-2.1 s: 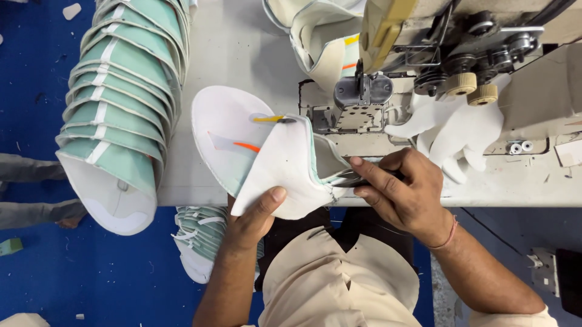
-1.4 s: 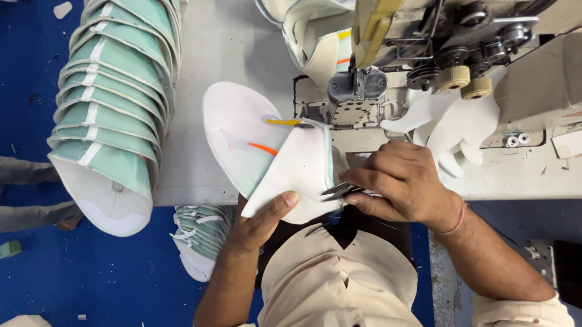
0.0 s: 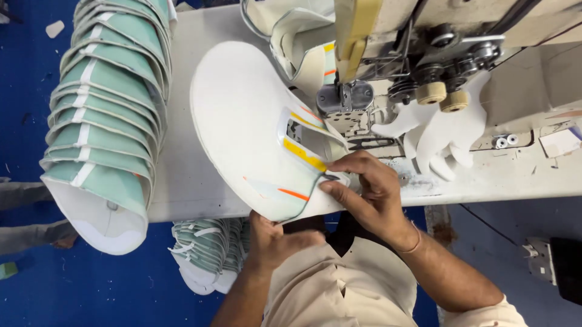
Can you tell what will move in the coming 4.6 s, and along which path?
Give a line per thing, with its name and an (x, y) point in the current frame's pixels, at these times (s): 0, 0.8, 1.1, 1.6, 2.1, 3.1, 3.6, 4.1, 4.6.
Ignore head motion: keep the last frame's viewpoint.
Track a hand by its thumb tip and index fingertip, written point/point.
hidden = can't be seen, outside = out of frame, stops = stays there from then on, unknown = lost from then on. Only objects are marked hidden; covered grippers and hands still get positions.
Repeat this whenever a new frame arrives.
white and mint shoe upper with orange and yellow stripes: (268, 141) (250, 133) (278, 112) (305, 84) (307, 72) (300, 67) (293, 89) (308, 117) (305, 107)
left hand: (320, 231)/(304, 189) (288, 197)/(282, 178) (296, 166)/(292, 149) (306, 113)/(308, 97) (299, 101)/(303, 83) (305, 97)/(303, 77) (321, 109)/(307, 98) (319, 119)/(314, 111) (323, 115)/(280, 90)
right hand: (328, 187)/(335, 168) (332, 174)/(325, 157) (334, 144)/(326, 143) (355, 120)/(363, 118) (555, 138)/outside (358, 132)/(348, 103) (350, 142)/(343, 140) (346, 151)/(345, 151) (351, 120)/(353, 140)

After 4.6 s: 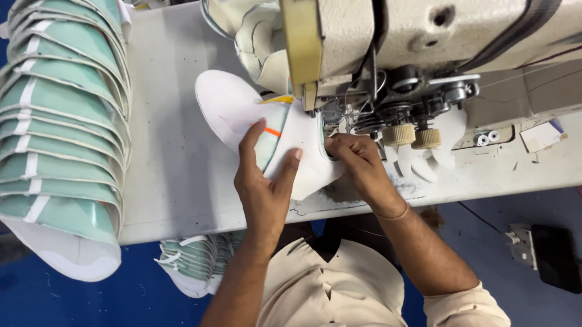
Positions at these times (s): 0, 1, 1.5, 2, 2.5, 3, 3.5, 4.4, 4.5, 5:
white and mint shoe upper with orange and yellow stripes: (277, 136) (273, 140) (281, 141) (281, 134) (279, 132) (285, 130) (288, 122) (288, 120) (289, 115) (281, 123)
left hand: (296, 151)/(247, 126) (293, 146)/(277, 147) (290, 138)/(277, 133) (287, 141)/(232, 121) (300, 135)/(293, 128) (293, 124)/(284, 113) (296, 113)/(291, 103) (297, 123)/(283, 85) (297, 119)/(287, 78) (304, 93)/(308, 48)
right hand: (329, 142)/(333, 163) (329, 164)/(329, 169) (333, 171)/(335, 161) (323, 167)/(331, 152) (335, 164)/(334, 156) (342, 159)/(337, 141) (343, 155)/(338, 146) (342, 154)/(351, 166) (338, 150)/(336, 162) (325, 144)/(312, 148)

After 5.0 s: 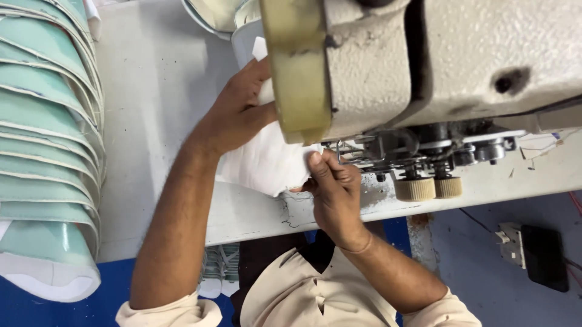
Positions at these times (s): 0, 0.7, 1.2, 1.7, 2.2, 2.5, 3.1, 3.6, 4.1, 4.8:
white and mint shoe upper with orange and yellow stripes: (268, 136) (269, 123) (263, 109) (254, 121) (251, 134) (256, 139) (247, 128) (250, 125) (245, 131) (242, 144)
left hand: (293, 104)/(297, 56) (288, 156)/(281, 102) (280, 138)/(285, 83) (284, 147)/(262, 95) (286, 151)/(245, 104) (293, 154)/(254, 105) (290, 142)/(251, 94) (292, 165)/(249, 94) (281, 152)/(266, 106) (290, 152)/(252, 109)
right hand: (315, 157)/(301, 160) (342, 175)/(323, 155) (338, 169)/(313, 147) (344, 176)/(338, 158) (287, 200)/(286, 174) (298, 203)/(306, 184) (320, 172)/(314, 145) (334, 175)/(316, 145) (342, 163)/(321, 143) (320, 170)/(320, 157)

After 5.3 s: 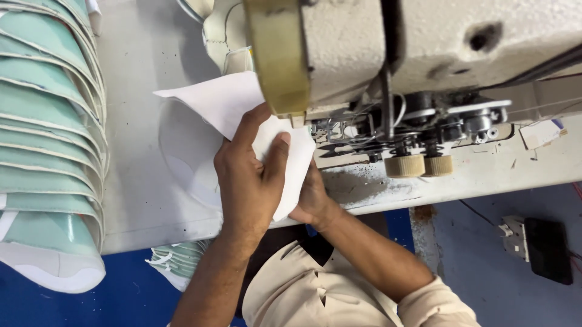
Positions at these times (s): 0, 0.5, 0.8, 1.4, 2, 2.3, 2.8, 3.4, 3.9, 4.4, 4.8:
white and mint shoe upper with orange and yellow stripes: (250, 136) (285, 157) (287, 153) (281, 143) (278, 130) (273, 116) (264, 120) (262, 118) (263, 119) (267, 119) (269, 118)
left hand: (286, 136)/(274, 105) (295, 147)/(280, 118) (294, 146)/(272, 118) (297, 140)/(275, 99) (287, 118)/(276, 51) (290, 112)/(281, 61) (290, 134)/(274, 87) (285, 133)/(271, 82) (288, 134)/(273, 84) (285, 131)/(274, 79) (281, 121)/(281, 67)
right hand: (307, 149)/(270, 139) (340, 166)/(334, 139) (352, 168)/(355, 145) (335, 162)/(336, 138) (322, 158)/(327, 148) (309, 151)/(313, 155) (319, 150)/(323, 135) (316, 163)/(313, 147) (321, 165)/(322, 137) (329, 164)/(342, 150) (326, 167)/(340, 169)

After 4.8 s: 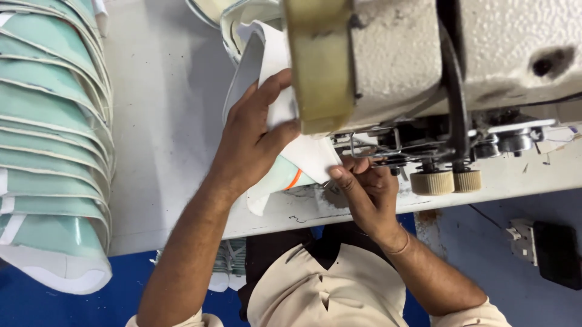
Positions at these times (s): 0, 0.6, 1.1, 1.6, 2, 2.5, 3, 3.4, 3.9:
white and mint shoe upper with orange and yellow stripes: (282, 123) (279, 125) (273, 107) (265, 112) (267, 102) (266, 87) (267, 90) (260, 90) (260, 119)
left hand: (296, 127)/(298, 72) (295, 106)/(314, 67) (288, 129)/(260, 61) (272, 144)/(276, 116) (294, 138)/(276, 106) (288, 122)/(268, 90) (288, 120)/(271, 96) (287, 119)/(275, 99) (273, 137)/(268, 126)
right hand: (339, 172)/(353, 175) (324, 167)/(347, 173) (320, 158)/(331, 149) (279, 177)/(278, 169) (326, 146)/(315, 150) (331, 142)/(320, 147) (346, 161)/(321, 136) (344, 158)/(335, 141) (282, 188)/(277, 166)

